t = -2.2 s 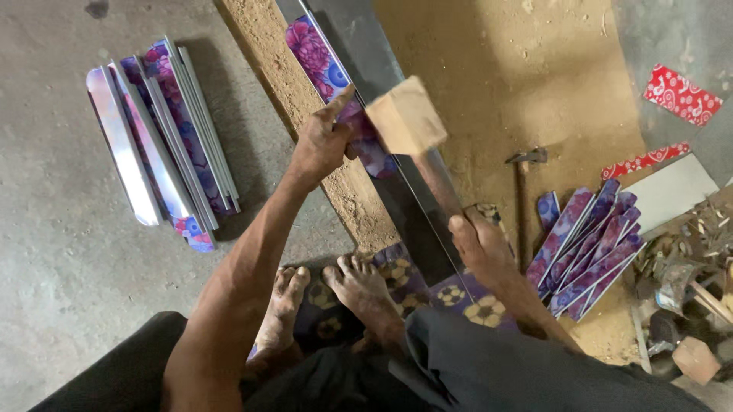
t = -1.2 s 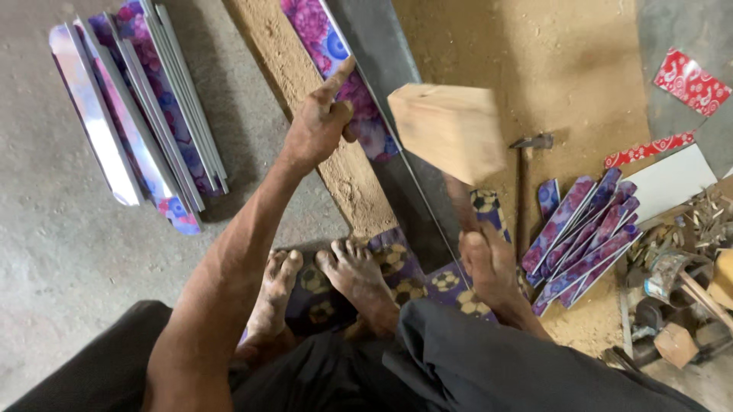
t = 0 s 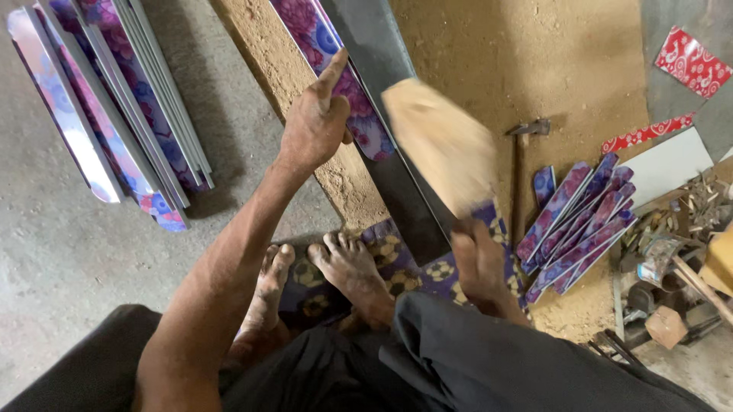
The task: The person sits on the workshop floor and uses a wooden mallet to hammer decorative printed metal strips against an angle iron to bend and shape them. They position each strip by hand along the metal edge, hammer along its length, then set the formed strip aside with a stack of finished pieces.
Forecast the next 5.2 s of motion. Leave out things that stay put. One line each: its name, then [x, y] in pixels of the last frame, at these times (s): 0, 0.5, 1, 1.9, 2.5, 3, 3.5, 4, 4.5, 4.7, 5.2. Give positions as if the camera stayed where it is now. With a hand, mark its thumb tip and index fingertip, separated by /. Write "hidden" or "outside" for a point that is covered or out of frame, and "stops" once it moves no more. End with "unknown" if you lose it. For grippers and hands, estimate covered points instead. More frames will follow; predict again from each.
wooden mallet: [444, 154] [452, 136] [539, 123] [507, 80] [436, 49] [402, 51] [467, 63] [507, 106] [462, 178] [574, 240] [498, 155]
purple floral metal strip: [338, 74] [333, 77] [352, 100] [370, 125] stops
long thin metal rod: [369, 97] [369, 97] [363, 95] [355, 88] [351, 85] [352, 84] [350, 84] [343, 86] stops
left hand: [332, 103]/[334, 50] outside [298, 32]/outside [315, 70]/[317, 20] [318, 74]/[317, 19] [318, 74]/[319, 23] [324, 62]/[330, 34] [327, 63]/[335, 49] [321, 61]/[326, 44] stops
right hand: [463, 241]/[457, 231] [457, 229]/[447, 248] [484, 232]/[463, 229] [473, 196]/[455, 202] [452, 168]/[436, 188] [446, 179]/[438, 196] [457, 187]/[445, 206] [489, 221]/[467, 228] [430, 254]/[434, 258] [320, 259]/[327, 250] [376, 249]/[381, 233]

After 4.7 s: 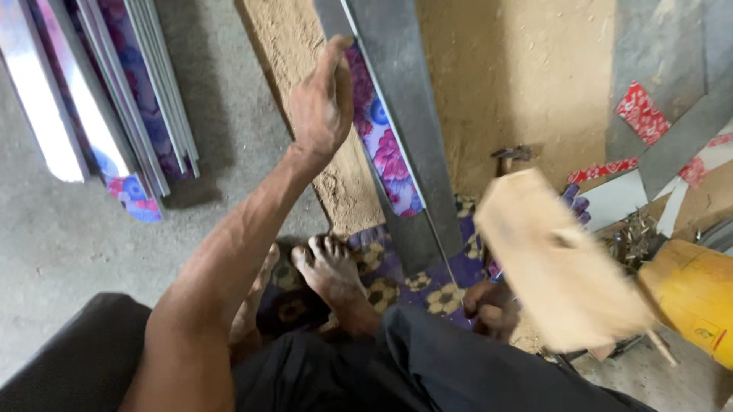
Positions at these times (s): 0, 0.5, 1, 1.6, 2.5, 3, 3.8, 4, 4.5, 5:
wooden mallet: [555, 261] [494, 176] [445, 133] [437, 113] [486, 202] [529, 201] [554, 64] [484, 6] [487, 91] [498, 102]
purple floral metal strip: [381, 129] [383, 130] [379, 133] [380, 132] [375, 134] [424, 110] hidden hidden hidden hidden
long thin metal rod: [380, 97] [380, 97] [380, 97] [380, 97] [361, 29] outside [402, 36] [401, 28] [403, 39] [415, 91]
left hand: [339, 59]/[347, 45] [342, 62]/[349, 47] [336, 61]/[339, 51] [339, 56]/[342, 45] [408, 191]/[408, 176] [434, 168]/[438, 151] [434, 179]/[430, 159] [440, 180]/[435, 155] [437, 179]/[439, 150] [420, 65]/[410, 39]
right hand: [306, 262]/[314, 252] [366, 255]/[371, 239] [453, 230]/[446, 225] [438, 209]/[442, 204] [442, 265]/[441, 273] [462, 254]/[460, 263] [519, 166]/[502, 161] [497, 149]/[488, 152] [493, 180]/[484, 180] [449, 196]/[449, 191]

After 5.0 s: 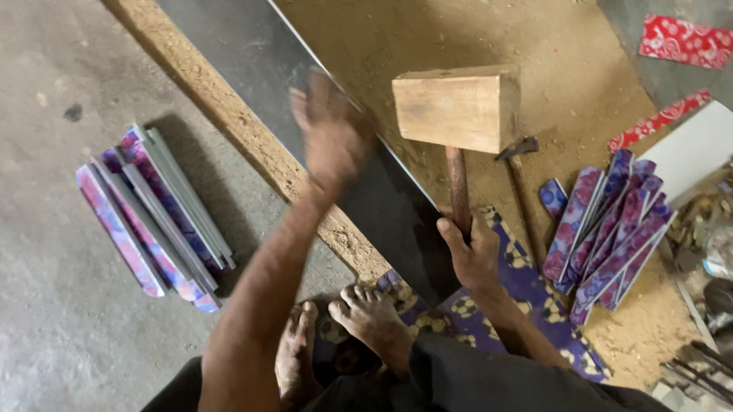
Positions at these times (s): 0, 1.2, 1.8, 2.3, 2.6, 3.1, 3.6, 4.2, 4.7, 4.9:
wooden mallet: [456, 120] [470, 166] [491, 210] [653, 193] [632, 126] [430, 118] [460, 110] [484, 54] [499, 67] [442, 103]
purple floral metal strip: hidden hidden hidden hidden hidden hidden hidden hidden [379, 139] [355, 163]
long thin metal rod: [380, 140] [373, 123] [389, 140] [397, 147] [393, 145] [402, 154] [366, 105] [361, 103] [315, 82] [306, 98]
left hand: [372, 120]/[360, 101] [354, 89]/[348, 85] [361, 87]/[350, 83] [360, 88]/[352, 85] [357, 89]/[350, 85] [363, 87]/[356, 76] [426, 176]/[421, 172] [437, 194]/[431, 193] [439, 204]/[428, 187] [400, 225]/[393, 181]
right hand: [441, 222]/[445, 216] [522, 242]/[520, 224] [350, 312]/[345, 297] [496, 246]/[499, 233] [550, 243]/[533, 229] [478, 208]/[490, 212] [445, 212]/[450, 208] [474, 178]/[466, 186] [480, 179]/[475, 185] [464, 192]/[460, 202]

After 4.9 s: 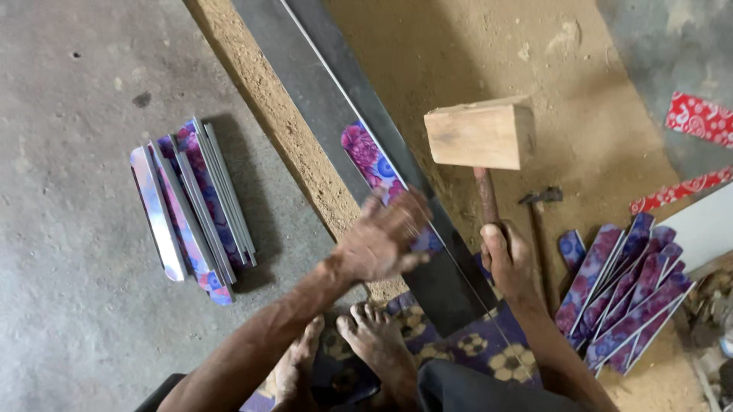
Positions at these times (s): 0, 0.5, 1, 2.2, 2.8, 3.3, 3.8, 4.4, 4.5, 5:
wooden mallet: [481, 143] [461, 94] [438, 118] [482, 185] [488, 190] stops
purple floral metal strip: [389, 187] [397, 177] [399, 170] [403, 187] [363, 211] [523, 337] hidden hidden hidden hidden
purple floral metal strip: [157, 214] [157, 214] [157, 214] [157, 214] hidden hidden hidden [161, 217] [162, 221] [352, 148]
long thin metal rod: [360, 120] [381, 116] [381, 116] [381, 116] [305, 115] hidden hidden [324, 147] [329, 142] [385, 122]
left hand: [424, 252]/[423, 209] [402, 188]/[367, 126] [402, 186]/[367, 123] [408, 199]/[371, 140] [290, 125]/[306, 109] unknown
right hand: [490, 229]/[485, 239] [496, 194]/[486, 203] [488, 205]/[489, 213] [493, 247]/[504, 248] [402, 232]/[399, 235] [548, 361]/[540, 356] [482, 331]/[492, 301] [432, 280]/[430, 270] [438, 287]/[434, 275] [461, 288]/[456, 275]

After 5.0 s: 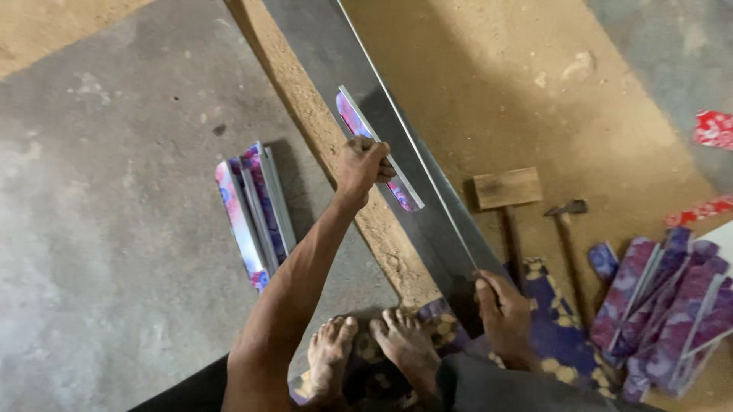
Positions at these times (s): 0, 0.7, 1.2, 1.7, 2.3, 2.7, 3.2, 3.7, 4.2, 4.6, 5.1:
wooden mallet: [507, 197] [507, 197] [507, 197] [507, 197] [507, 197] [511, 190] [458, 184] [436, 186] [449, 190] [451, 207] [456, 197]
long thin metal rod: [407, 132] [399, 132] [383, 133] [369, 135] [368, 152] stops
left hand: [383, 146]/[383, 151] [388, 144]/[396, 136] [380, 148]/[389, 143] [365, 141]/[343, 123] [363, 166]/[364, 142] [371, 168]/[373, 144] [370, 170]/[376, 143] [369, 169]/[375, 143] [369, 168]/[373, 143] [368, 171]/[371, 146] [339, 109]/[328, 88]
right hand: [480, 283]/[477, 274] [477, 286]/[472, 281] [479, 289]/[479, 279] [473, 284]/[477, 276] [519, 251]/[538, 241] [533, 270]/[532, 270] [491, 265]/[490, 254] [488, 275]/[484, 290] [484, 270]/[476, 278] [479, 280]/[481, 279] [483, 275]/[479, 289]

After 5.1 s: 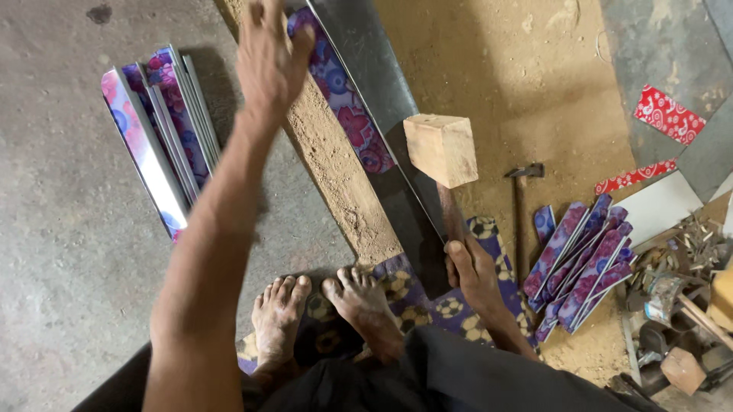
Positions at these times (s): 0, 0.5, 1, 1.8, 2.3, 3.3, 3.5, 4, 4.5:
wooden mallet: [442, 160] [415, 146] [487, 159] [428, 116] [395, 106] [401, 127] [501, 143] [459, 171] [448, 212]
purple floral metal strip: [341, 92] [356, 123] [375, 154] [385, 172] [385, 175] [380, 173] [380, 171] [375, 164] [376, 158]
long thin metal rod: [360, 97] [353, 92] [360, 122] [355, 118] stops
left hand: [303, 22]/outside [308, 56]/[302, 11] [327, 98]/[323, 57] [336, 114]/[335, 72] [335, 118]/[334, 76] [340, 107]/[348, 95] [340, 108]/[347, 99] [334, 99]/[341, 92] [332, 94]/[340, 88]
right hand: [457, 244]/[446, 254] [454, 241]/[443, 258] [475, 245]/[459, 247] [459, 217]/[447, 231] [446, 210]/[437, 227] [449, 230]/[442, 250] [485, 242]/[466, 245] [482, 266]/[465, 283] [338, 300]/[344, 291]

